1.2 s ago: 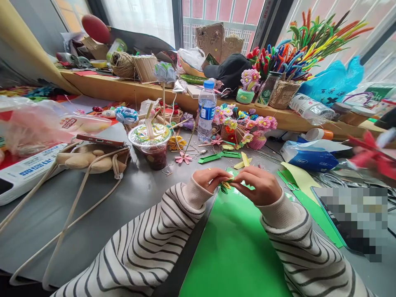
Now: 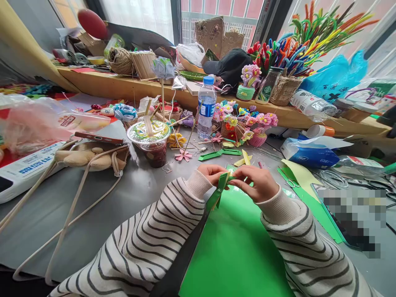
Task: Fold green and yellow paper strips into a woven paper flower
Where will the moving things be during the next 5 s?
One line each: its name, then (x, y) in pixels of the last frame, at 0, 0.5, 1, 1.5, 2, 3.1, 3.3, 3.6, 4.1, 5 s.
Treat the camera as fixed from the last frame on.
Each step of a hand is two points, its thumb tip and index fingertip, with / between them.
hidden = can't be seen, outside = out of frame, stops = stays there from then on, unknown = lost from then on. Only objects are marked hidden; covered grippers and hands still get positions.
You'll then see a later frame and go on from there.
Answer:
green and yellow folded paper strip bundle: (222, 185) (220, 186) (222, 185) (224, 186) (224, 189) (224, 193) (225, 194) (226, 192) (226, 192) (229, 182)
left hand: (233, 174)/(230, 176) (232, 174)/(229, 177) (232, 173)/(227, 171) (233, 183)/(224, 175) (233, 185)/(226, 176) (224, 191)/(223, 184) (224, 190)/(223, 183) (228, 189)/(224, 181) (227, 189)/(225, 181) (229, 178)/(226, 174)
right hand: (230, 181)/(233, 182) (229, 182)/(231, 181) (230, 176)/(232, 179) (230, 176)/(234, 180) (230, 182)/(233, 181) (226, 190)/(230, 185) (227, 190)/(230, 186) (229, 187)/(232, 184) (228, 188)/(232, 184) (235, 177)/(233, 177)

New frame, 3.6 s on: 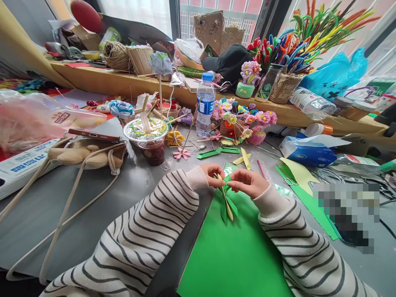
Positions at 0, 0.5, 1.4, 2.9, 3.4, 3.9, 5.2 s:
green and yellow folded paper strip bundle: (225, 191) (224, 190) (227, 180) (226, 176) (224, 173) stops
left hand: (226, 187)/(223, 179) (225, 188)/(223, 179) (227, 176)/(225, 172) (232, 181)/(231, 175) (230, 179)/(228, 175) (232, 180)/(231, 174) (228, 172)/(228, 176)
right hand: (227, 185)/(231, 183) (227, 186)/(230, 182) (233, 176)/(232, 175) (234, 174)/(235, 170) (232, 171)/(235, 167) (236, 170)/(237, 170) (235, 171)/(233, 171)

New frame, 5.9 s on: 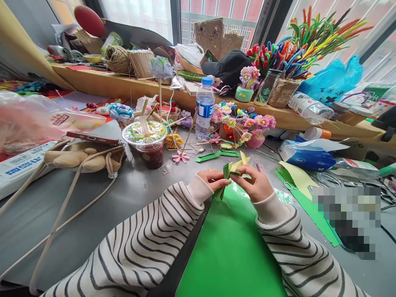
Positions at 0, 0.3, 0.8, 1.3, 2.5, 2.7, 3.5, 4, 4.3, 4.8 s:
green and yellow folded paper strip bundle: (226, 177) (226, 176) (225, 175) (225, 176) (224, 173) (227, 175) (221, 167) (222, 170) stops
left hand: (231, 182)/(232, 178) (231, 182)/(232, 178) (231, 180)/(230, 179) (233, 182)/(226, 182) (223, 175)/(228, 168) (223, 174)/(228, 169) (221, 165)/(218, 161) (222, 170)/(222, 166) stops
right hand: (232, 176)/(234, 176) (232, 176)/(237, 178) (232, 175)/(235, 177) (233, 176)/(234, 176) (245, 179)/(238, 169) (241, 182)/(237, 171) (239, 181)/(239, 168) (235, 181)/(230, 177) (231, 182)/(227, 183) (234, 181)/(230, 178)

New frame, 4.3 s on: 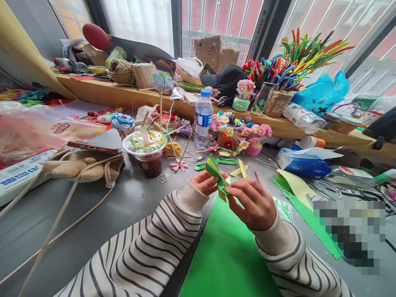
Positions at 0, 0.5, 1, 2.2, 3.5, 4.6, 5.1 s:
left hand: (219, 179)/(220, 173) (221, 179)/(221, 175) (224, 181)/(219, 178) (221, 180)/(215, 177) (222, 180)/(221, 180) (220, 176)/(220, 179) (220, 178)/(223, 181)

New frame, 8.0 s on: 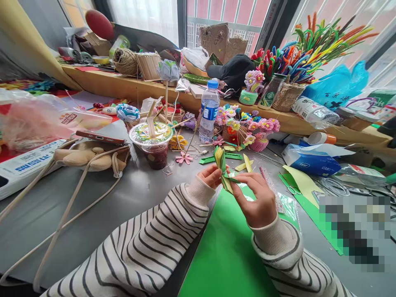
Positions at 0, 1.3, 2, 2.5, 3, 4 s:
right hand: (233, 184)/(232, 181) (233, 185)/(230, 183) (230, 182)/(231, 186) (233, 179)/(233, 184) (236, 181)/(235, 182) (247, 170)/(241, 172)

